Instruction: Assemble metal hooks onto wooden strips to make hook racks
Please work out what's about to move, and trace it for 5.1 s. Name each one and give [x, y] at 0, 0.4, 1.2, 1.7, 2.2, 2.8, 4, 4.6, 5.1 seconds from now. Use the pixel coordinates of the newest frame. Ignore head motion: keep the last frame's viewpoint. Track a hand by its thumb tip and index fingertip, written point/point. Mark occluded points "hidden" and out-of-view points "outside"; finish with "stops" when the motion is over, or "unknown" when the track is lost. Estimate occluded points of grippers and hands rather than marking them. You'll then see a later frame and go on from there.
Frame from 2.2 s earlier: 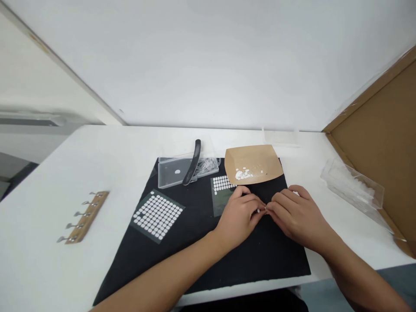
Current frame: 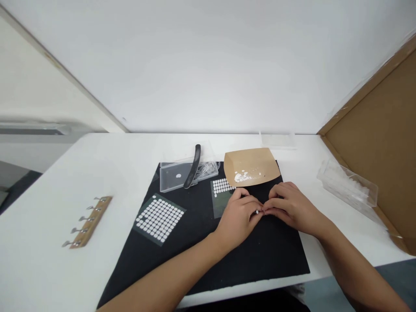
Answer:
partly used sheet of white adhesive dots: [224, 198] [224, 198] [226, 196] [228, 194] [232, 193] [224, 194] stops
left hand: [264, 210]/[266, 215] [261, 214]/[259, 205] [215, 195]/[214, 197] [213, 190]/[212, 195] [235, 191]/[237, 195] [258, 204]/[257, 210] [267, 213]/[269, 203] stops
right hand: [266, 209]/[264, 209] [267, 210]/[263, 211] [268, 211]/[265, 211] [268, 212]/[266, 213] [267, 210]/[264, 204] [264, 209]/[263, 209] [276, 207]/[276, 211] stops

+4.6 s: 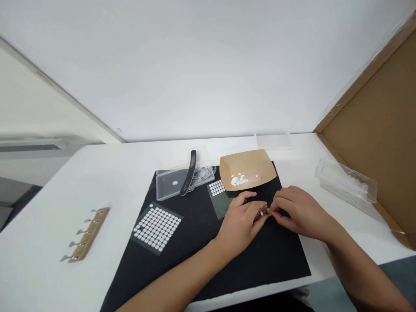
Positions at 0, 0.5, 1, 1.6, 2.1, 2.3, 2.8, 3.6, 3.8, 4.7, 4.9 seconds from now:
left hand: [267, 215]/[269, 208] [266, 214]/[268, 209] [264, 212]/[268, 212] [266, 212]/[267, 212] [265, 212]/[267, 211] [265, 212]/[267, 211] [266, 212]/[267, 212] [264, 213]/[266, 209] [264, 213]/[266, 209] [240, 226]/[237, 219] [240, 224]/[241, 220]
right hand: [273, 210]/[274, 215] [273, 212]/[273, 215] [271, 212]/[273, 214] [273, 212]/[271, 212] [271, 211]/[268, 212] [271, 210]/[269, 212] [272, 206]/[270, 213] [272, 210]/[270, 216] [270, 214]/[269, 217] [267, 218]/[265, 213] [266, 219]/[265, 212]

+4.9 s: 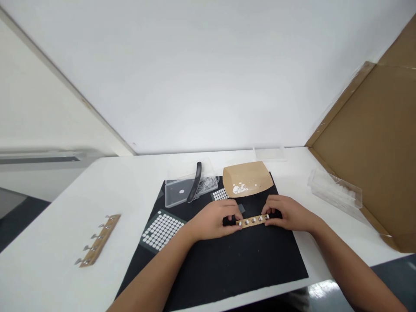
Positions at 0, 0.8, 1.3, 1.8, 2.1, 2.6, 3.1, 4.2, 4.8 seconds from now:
left hand: [242, 227]/[243, 224] [244, 222]/[243, 222] [257, 216]/[254, 217] [255, 214]/[253, 215] [255, 214]/[254, 214] [254, 216]/[255, 218] [252, 214]/[254, 217] [248, 218]/[247, 223] [254, 222]/[249, 226]
right hand: [266, 224]/[264, 218] [266, 223]/[264, 217] [255, 221]/[255, 216] [256, 216]/[254, 216] [257, 216]/[257, 218] [258, 218]/[258, 220] [258, 217]/[256, 219] [254, 219]/[255, 223] [254, 224]/[252, 228]

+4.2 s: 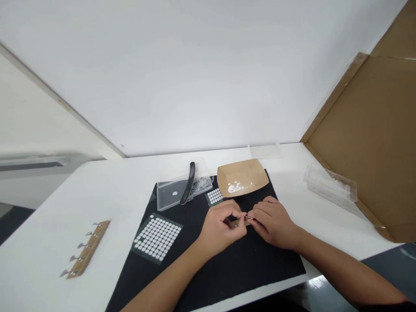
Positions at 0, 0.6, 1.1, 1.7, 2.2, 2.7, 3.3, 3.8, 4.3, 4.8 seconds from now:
small metal hook: [249, 218] [248, 220] [250, 222] [249, 230] [249, 230] [249, 229] [249, 226] [251, 225] [253, 216] [252, 215]
left hand: [244, 218]/[242, 223] [248, 222]/[245, 226] [248, 226]/[249, 222] [250, 233]/[246, 231] [250, 235]/[245, 232] [251, 234]/[245, 232] [245, 232]/[245, 231] [248, 232]/[246, 229] [248, 218]/[250, 216] [246, 216]/[252, 216]

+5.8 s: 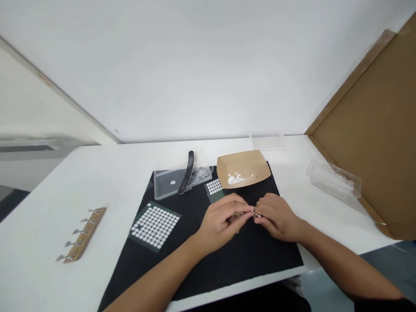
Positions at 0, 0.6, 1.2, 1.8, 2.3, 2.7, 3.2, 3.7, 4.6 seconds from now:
left hand: [249, 215]/[254, 211] [247, 213]/[253, 212] [248, 214]/[249, 217] [246, 215]/[244, 221] [248, 220]/[243, 223] [249, 218]/[246, 219] [249, 221]/[250, 217] [250, 221]/[253, 219] [246, 214]/[250, 214]
right hand: [255, 220]/[257, 223] [254, 219]/[255, 224] [251, 221]/[255, 225] [249, 224]/[250, 226] [251, 221]/[257, 233] [255, 216]/[260, 233] [254, 219]/[255, 230] [255, 222]/[248, 226] [253, 213]/[251, 214]

